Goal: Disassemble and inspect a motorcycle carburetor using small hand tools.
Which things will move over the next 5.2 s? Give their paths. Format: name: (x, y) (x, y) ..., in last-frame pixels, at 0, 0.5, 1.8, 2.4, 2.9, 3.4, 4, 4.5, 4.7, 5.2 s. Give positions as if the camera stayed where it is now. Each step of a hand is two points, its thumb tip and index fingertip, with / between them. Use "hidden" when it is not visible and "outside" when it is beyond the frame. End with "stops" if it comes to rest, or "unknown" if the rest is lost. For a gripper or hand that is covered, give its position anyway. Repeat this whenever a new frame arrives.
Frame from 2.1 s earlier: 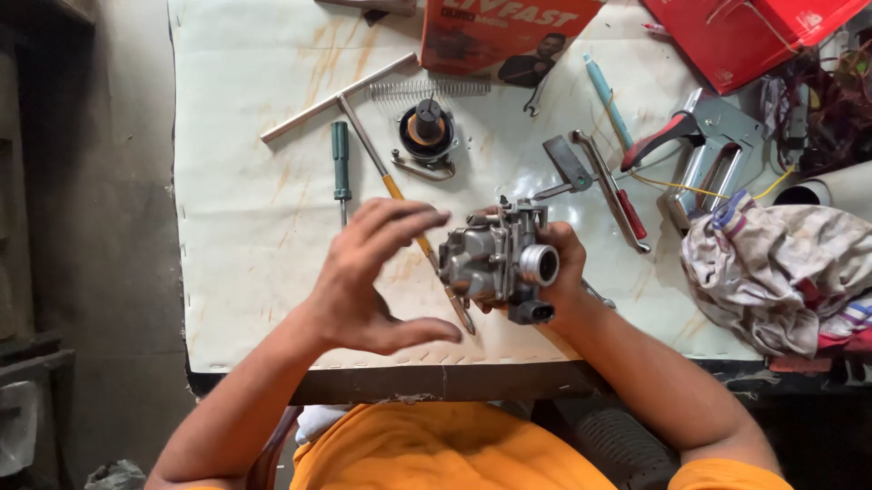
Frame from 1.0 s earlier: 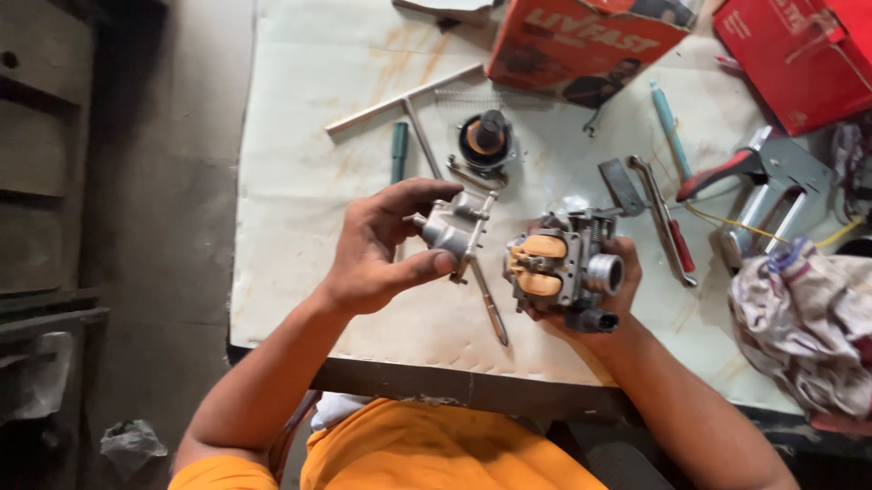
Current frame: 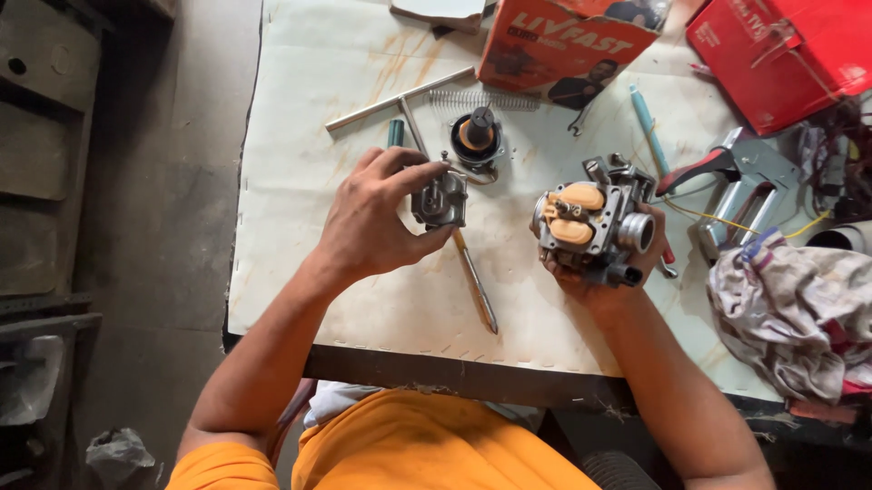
carburetor body with tan floats: (593, 223) (617, 217) (634, 202) (643, 200) (638, 198) (642, 194) (638, 195) (657, 192) (668, 187) (667, 186)
grey metal float bowl: (440, 200) (474, 217) (475, 174) (542, 233) (538, 227) stops
T-handle wrench with yellow band: (437, 184) (437, 184) (437, 184) (437, 184) (428, 186) (412, 207) (422, 214) (416, 211) (411, 212) (399, 216)
left hand: (447, 226)/(445, 168) (480, 252)/(476, 186) (453, 209)/(459, 140) (525, 264)/(532, 215) (466, 265)/(445, 212) (461, 237)/(454, 231) (462, 206)/(489, 185) (453, 225)/(446, 223) (448, 229)/(446, 226) (447, 235)/(445, 232)
right hand: (644, 198)/(560, 187) (682, 199)/(585, 187) (708, 197)/(612, 188) (709, 196)/(617, 183) (712, 196)/(616, 169) (719, 196)/(617, 169) (708, 191)/(611, 172) (742, 200)/(649, 163) (747, 198)/(657, 162) (736, 191)/(657, 169)

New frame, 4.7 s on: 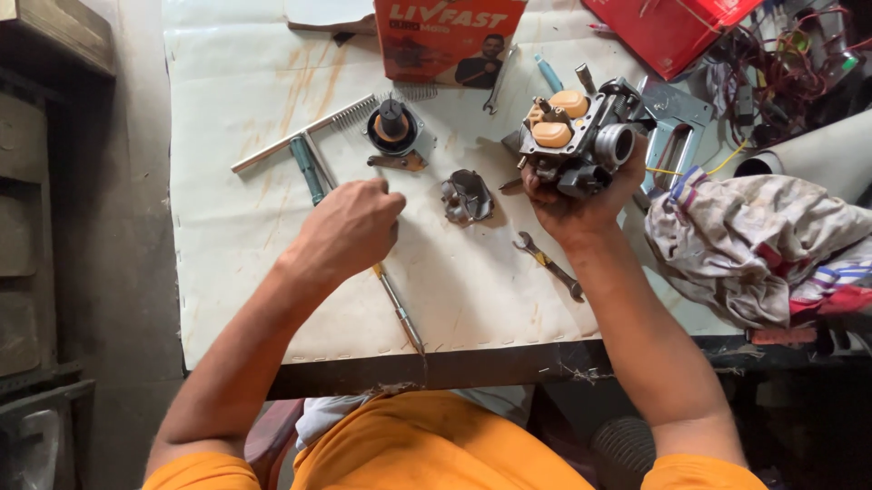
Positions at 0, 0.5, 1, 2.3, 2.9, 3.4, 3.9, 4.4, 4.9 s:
carburetor body with tan floats: (579, 133) (577, 132) (577, 133) (565, 131) (544, 152) (549, 156) (561, 160) (515, 185) (482, 215)
grey metal float bowl: (466, 197) (466, 197) (466, 197) (458, 199) (331, 155) (414, 170) (439, 142) (433, 121) (433, 121)
left hand: (386, 219)/(385, 217) (387, 226)/(386, 224) (467, 203)/(473, 185) (472, 227)/(450, 178) (349, 171)/(296, 116) (435, 212)/(398, 150) (484, 171)/(425, 154) (433, 177)/(408, 137) (438, 263)/(393, 156)
right hand: (649, 126)/(563, 112) (640, 122)/(564, 119) (637, 123)/(557, 111) (633, 119)/(543, 107) (606, 131)/(532, 131) (610, 133)/(526, 123) (628, 147)/(554, 124) (575, 156)/(505, 143) (526, 178)/(455, 181)

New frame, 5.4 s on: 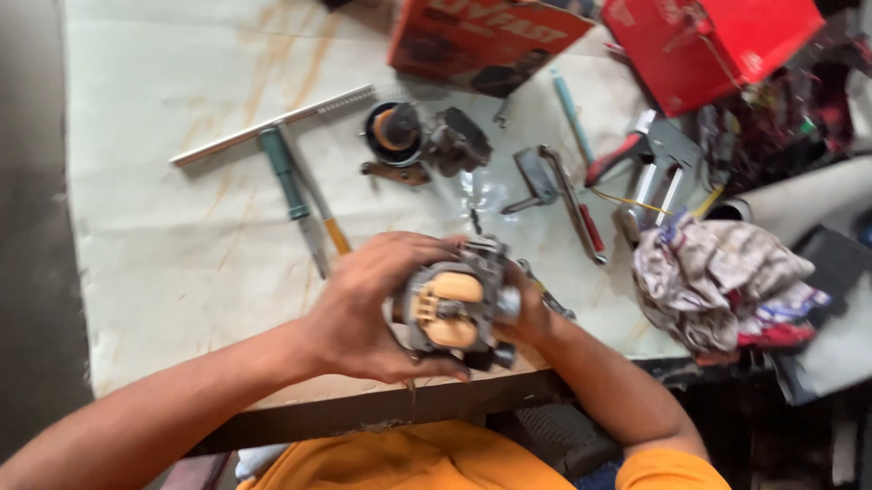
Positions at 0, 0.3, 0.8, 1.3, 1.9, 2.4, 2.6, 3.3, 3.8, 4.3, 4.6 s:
carburetor body with tan floats: (459, 305) (438, 280) (451, 310) (455, 316) (455, 311) (457, 315) (457, 317) (469, 329) (465, 329) (453, 320) (465, 318)
stained white rag: (719, 279) (719, 279) (719, 279) (719, 279) (762, 288) outside (864, 293) stops
orange Livfast box: (484, 41) (484, 41) (484, 41) (484, 41) (484, 41) (484, 41) (484, 41) (555, 9) (655, 5) (610, 51) (610, 51)
left hand: (458, 375)/(456, 261) (443, 340)/(425, 237) (439, 370)/(446, 267) (447, 368)/(447, 274) (448, 360)/(449, 263) (450, 363)/(455, 267) (449, 370)/(451, 272) (455, 387)/(450, 291) (453, 388)/(446, 295) (446, 369)/(442, 288) (448, 368)/(455, 283)
right hand: (505, 256)/(449, 246) (633, 202)/(637, 192) (687, 186)/(704, 177) (608, 335)/(614, 329) (795, 329)/(817, 307) (793, 276)/(824, 270) (654, 260)/(674, 247) (552, 69)/outside (649, 77)/(789, 9) (571, 323)/(593, 312) (579, 321)/(593, 313)

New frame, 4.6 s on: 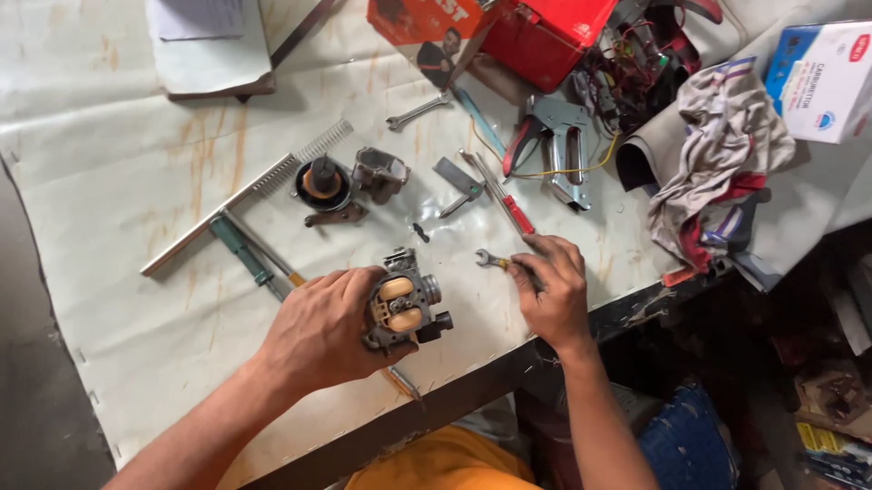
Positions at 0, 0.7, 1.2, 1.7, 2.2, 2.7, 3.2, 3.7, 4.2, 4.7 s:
carburetor body with tan floats: (403, 302) (406, 302) (411, 304) (410, 296) (406, 286) (400, 279) stops
red-handled screwdriver: (512, 206) (512, 206) (544, 205) (514, 190) (439, 245) (380, 247) (345, 239) (315, 230) (329, 238) (401, 251)
left hand: (407, 350)/(383, 276) (414, 355)/(383, 273) (416, 350)/(382, 288) (418, 338)/(377, 283) (416, 321)/(369, 275) (410, 310)/(365, 263) (409, 313)/(366, 260) (411, 310)/(369, 265) (412, 312)/(370, 266) (407, 304)/(361, 272)
right hand: (510, 267)/(518, 256) (514, 258)/(522, 246) (554, 207)/(569, 201) (625, 170)/(571, 176) (625, 164)/(561, 225) (567, 162)/(517, 242) (520, 217)/(482, 276) (410, 229)/(468, 279) (433, 251)/(468, 279) (417, 275)/(443, 231)

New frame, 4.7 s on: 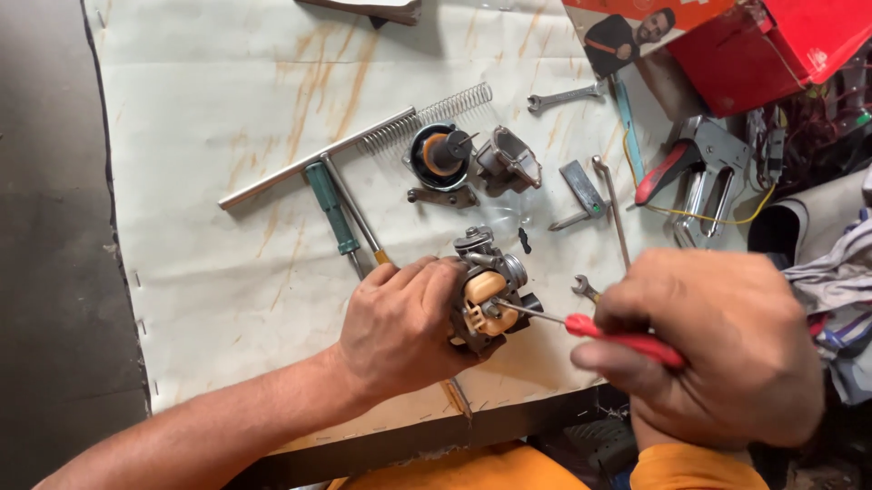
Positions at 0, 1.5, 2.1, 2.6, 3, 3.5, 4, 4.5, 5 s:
carburetor body with tan floats: (489, 297) (439, 284) (464, 280) (492, 287) (492, 287) (466, 272) (459, 274) (460, 276) (499, 277)
red-handled screwdriver: (589, 328) (575, 302) (566, 306) (555, 282) (573, 282) (630, 272) (613, 275) (664, 255) (554, 261)
left hand: (494, 329)/(460, 278) (438, 303)/(420, 267) (464, 324)/(441, 246) (522, 332)/(528, 250) (553, 276)/(605, 257) (589, 296)/(627, 278) (578, 302)/(617, 252) (653, 318)/(646, 297) (537, 270)/(555, 244)
right hand: (574, 347)/(621, 302) (592, 326)/(594, 287) (535, 343)/(569, 298) (524, 312)/(528, 277) (524, 320)/(562, 210) (470, 329)/(500, 234) (469, 331)/(494, 234) (471, 334)/(497, 240) (492, 332)/(538, 257)

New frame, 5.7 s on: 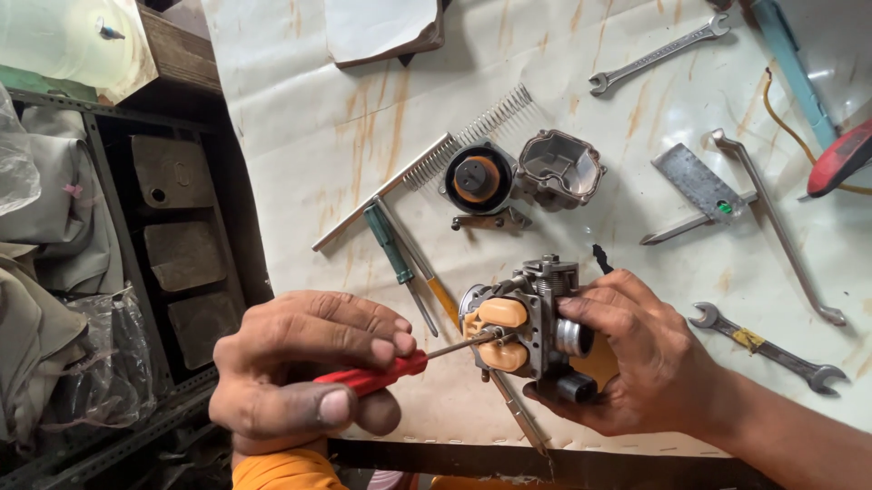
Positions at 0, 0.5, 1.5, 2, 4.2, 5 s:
red-handled screwdriver: (402, 366) (420, 400) (406, 381) (398, 385) (407, 402) (375, 409)
left hand: (391, 418)/(347, 398) (358, 471)/(355, 447) (341, 454)/(313, 396) (362, 467)/(347, 387) (409, 484)/(377, 389) (397, 484)/(417, 404)

